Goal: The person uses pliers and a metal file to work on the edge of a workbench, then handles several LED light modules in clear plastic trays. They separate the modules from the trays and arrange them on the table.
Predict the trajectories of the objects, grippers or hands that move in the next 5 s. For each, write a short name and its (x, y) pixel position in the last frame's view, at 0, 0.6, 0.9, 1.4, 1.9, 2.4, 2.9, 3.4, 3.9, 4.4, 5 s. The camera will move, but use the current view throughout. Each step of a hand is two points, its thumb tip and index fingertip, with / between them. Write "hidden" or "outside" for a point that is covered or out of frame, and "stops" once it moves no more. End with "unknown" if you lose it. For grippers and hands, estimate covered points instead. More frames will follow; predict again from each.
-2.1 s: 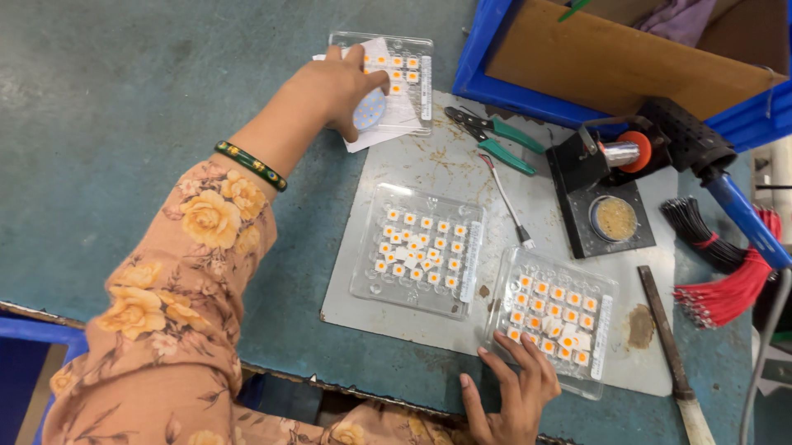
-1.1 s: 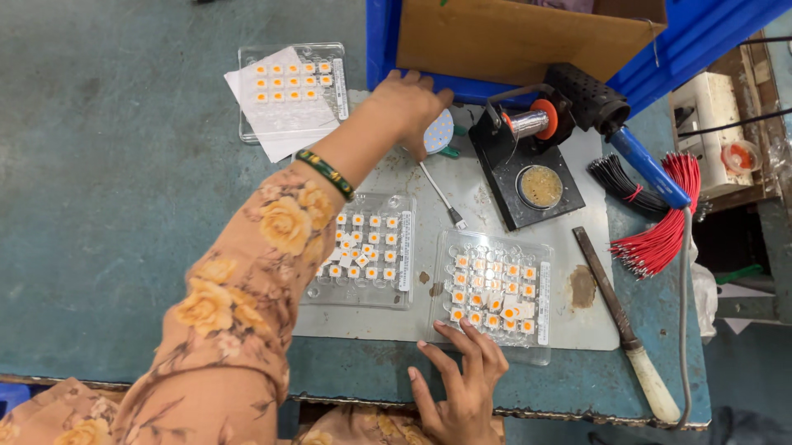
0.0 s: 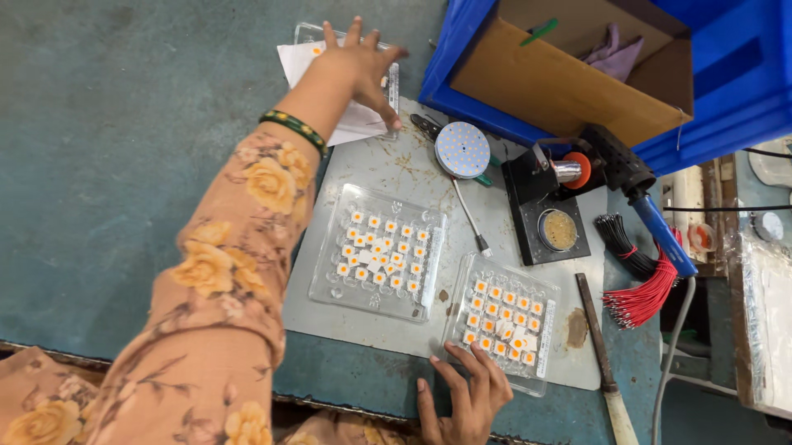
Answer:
clear tray with three rows of LED chips: (348, 79) (251, 160) (242, 189) stops
clear tray of small LED chips: (379, 252) (379, 252) (379, 252) (381, 263) (390, 273) (386, 272) (348, 170) (339, 68) (348, 92) (341, 158) (341, 158)
clear tray of large LED chips: (502, 324) (502, 324) (502, 324) (502, 324) (502, 324) (502, 324) (502, 324) (502, 324) (502, 324) (502, 324) (485, 350)
white paper slip: (334, 99) (236, 186) (228, 204) stops
clear plastic tray lid: (348, 79) (251, 160) (242, 189) stops
left hand: (391, 132)/(404, 48) (305, 200)/(315, 132) (330, 290)/(312, 243) (334, 297)/(314, 261) (344, 299)/(324, 273) (330, 295)/(322, 262) (277, 191)/(272, 161) (296, 81)/(281, 58) (297, 97)/(286, 77) (449, 402)/(434, 340) (455, 388)/(436, 330)
right hand: (423, 382)/(436, 362) (425, 384)/(438, 362) (420, 398)/(434, 370) (388, 407)/(416, 353) (386, 401)/(413, 349) (384, 403)/(411, 351) (432, 420)/(456, 388) (496, 410)/(533, 392) (509, 407)/(563, 387) (505, 430)/(555, 399) (505, 433)/(559, 405)

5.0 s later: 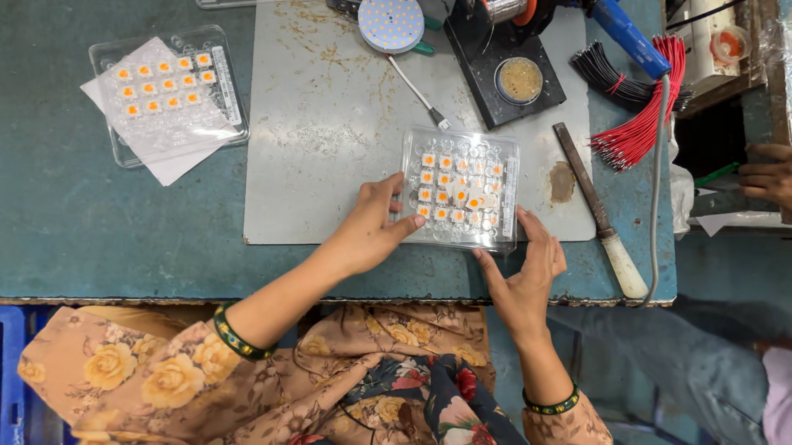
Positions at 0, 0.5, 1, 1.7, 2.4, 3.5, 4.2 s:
clear tray with three rows of LED chips: (168, 95) (168, 95) (168, 95) (168, 95) (168, 95) (168, 95) (143, 57)
clear tray of large LED chips: (459, 189) (462, 188) (450, 177) (374, 173) (290, 103) outside outside
white paper slip: (158, 112) (158, 112) (158, 112) (158, 112) (158, 112) (158, 112) (120, 77)
clear plastic tray lid: (168, 95) (168, 95) (168, 95) (168, 95) (168, 95) (168, 95) (143, 57)
left hand: (421, 220)/(401, 176) (421, 214)/(399, 179) (401, 215)/(387, 173) (332, 213)/(316, 173) (230, 139)/(237, 114) outside (95, 92)/(58, 66)
right hand: (478, 251)/(524, 213) (480, 251)/(524, 214) (472, 244)/(516, 202) (408, 239)/(437, 187) (379, 204)/(404, 151) (403, 199)/(422, 166) (220, 151)/(215, 87)

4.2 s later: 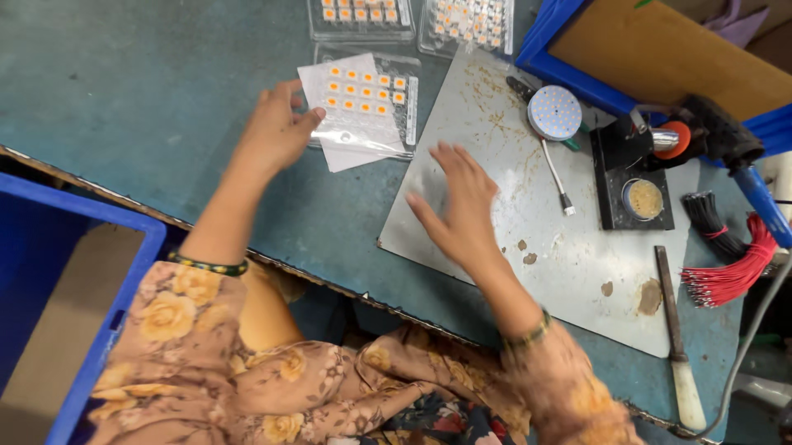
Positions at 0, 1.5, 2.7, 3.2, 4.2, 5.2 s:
clear tray with three rows of LED chips: (363, 103) (499, 230) (503, 240) stops
white paper slip: (350, 115) (380, 155) (463, 293) outside outside outside
clear plastic tray lid: (363, 103) (499, 230) (503, 240) stops
left hand: (319, 116)/(298, 87) (342, 149)/(331, 130) (459, 257)/(469, 242) (469, 260)/(473, 243) (450, 237)/(453, 229) (445, 238)/(448, 229)
right hand: (413, 201)/(436, 153) (537, 246)/(544, 222) (512, 295)/(507, 275) outside outside outside

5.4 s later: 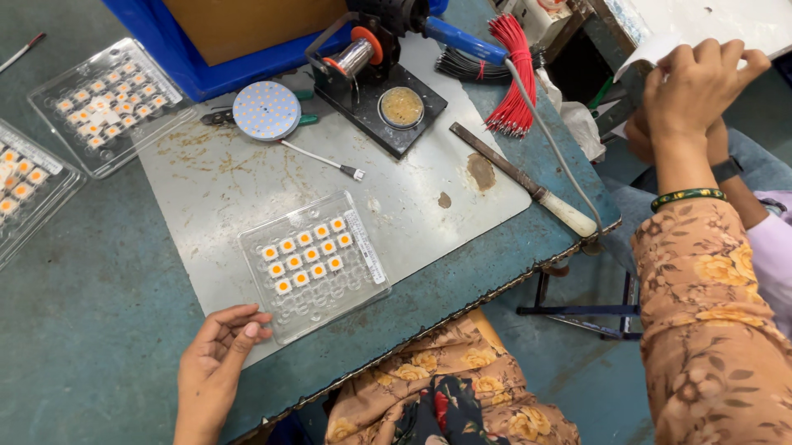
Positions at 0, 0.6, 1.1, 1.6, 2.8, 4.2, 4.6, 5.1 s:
clear tray with three rows of LED chips: (314, 266) (314, 266) (308, 276) (306, 275) (304, 279) (299, 282) (296, 284) (272, 312)
clear plastic tray lid: (314, 266) (314, 266) (307, 276) (306, 276) (304, 279) (298, 279) (294, 280) (267, 301)
left hand: (252, 329)/(255, 311) (259, 333)/(261, 314) (286, 366)/(273, 336) (283, 374)/(270, 351) (283, 365)/(273, 355) (316, 387)/(307, 366) (368, 401)/(330, 349) (368, 385)/(326, 329)

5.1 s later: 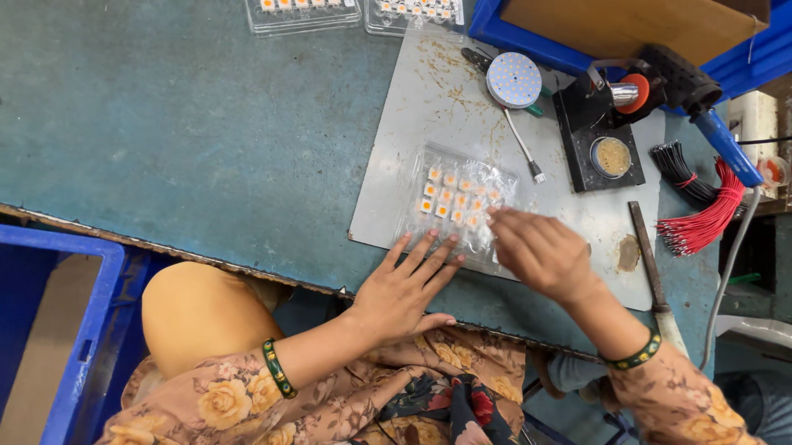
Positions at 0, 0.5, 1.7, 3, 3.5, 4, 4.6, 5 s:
clear tray with three rows of LED chips: (457, 208) (457, 208) (457, 208) (420, 114) (443, 108) (481, 108) (434, 75) (245, 150)
clear plastic tray lid: (463, 194) (486, 146) (267, 165) stops
left hand: (453, 320)/(458, 254) (455, 320)/(460, 255) (329, 187)/(303, 141) (392, 148)/(393, 93) (417, 151)/(431, 98) (447, 165)/(482, 122) (396, 140)/(416, 86) (198, 181)/(163, 145)
right hand: (496, 232)/(494, 217) (540, 142)/(541, 136) (494, 264)/(530, 225) (407, 192)/(483, 126) (446, 158)/(491, 118) (465, 149)/(493, 122) (484, 154)/(493, 128) (391, 191)/(408, 152)

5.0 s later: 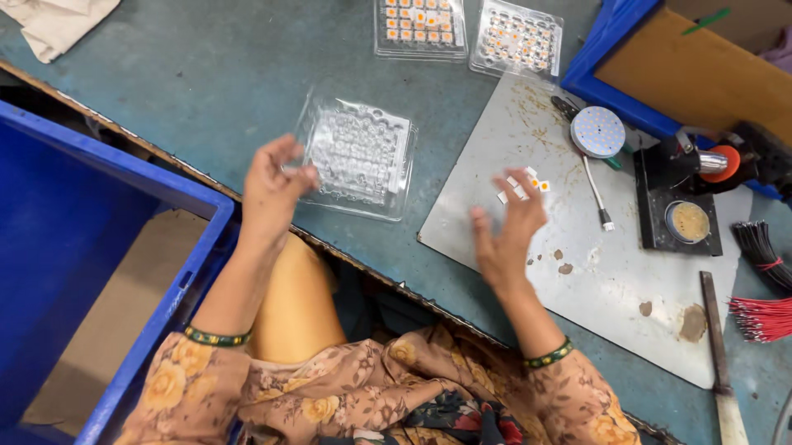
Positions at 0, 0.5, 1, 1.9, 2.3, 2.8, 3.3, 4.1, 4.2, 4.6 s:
clear tray with three rows of LED chips: (355, 148) (374, 169) stops
small square LED chip: hidden (540, 208) (540, 208) (553, 201) (540, 227) (538, 243) stops
small square LED chip: (506, 198) (506, 198) (506, 198) (506, 198) (512, 218) (517, 225) (516, 218) (515, 206) stops
small square LED chip: (524, 219) (524, 219) (524, 219) (524, 219) (524, 219) (524, 227) (527, 227) (533, 233) (543, 229) (540, 222)
small square LED chip: hidden hidden (533, 197) (533, 197) (533, 197) (533, 197) (533, 197) (533, 197) (528, 207) (503, 227)
left hand: (317, 165)/(298, 131) (319, 225)/(301, 183) (275, 314)/(263, 273) (524, 197)/(520, 176) (511, 203)/(514, 194) (516, 224)/(515, 212) (509, 230)/(507, 223) (512, 231)/(511, 221) (516, 224)/(522, 209) (504, 237)/(501, 221)
right hand: (475, 211)/(500, 180) (402, 256)/(415, 215) (502, 315)/(510, 300) (551, 207)/(557, 194) (544, 232)/(548, 226) (534, 224)/(541, 211) (529, 226)/(535, 216) (540, 230)/(542, 227) (548, 229)/(549, 226) (544, 212)/(541, 196)

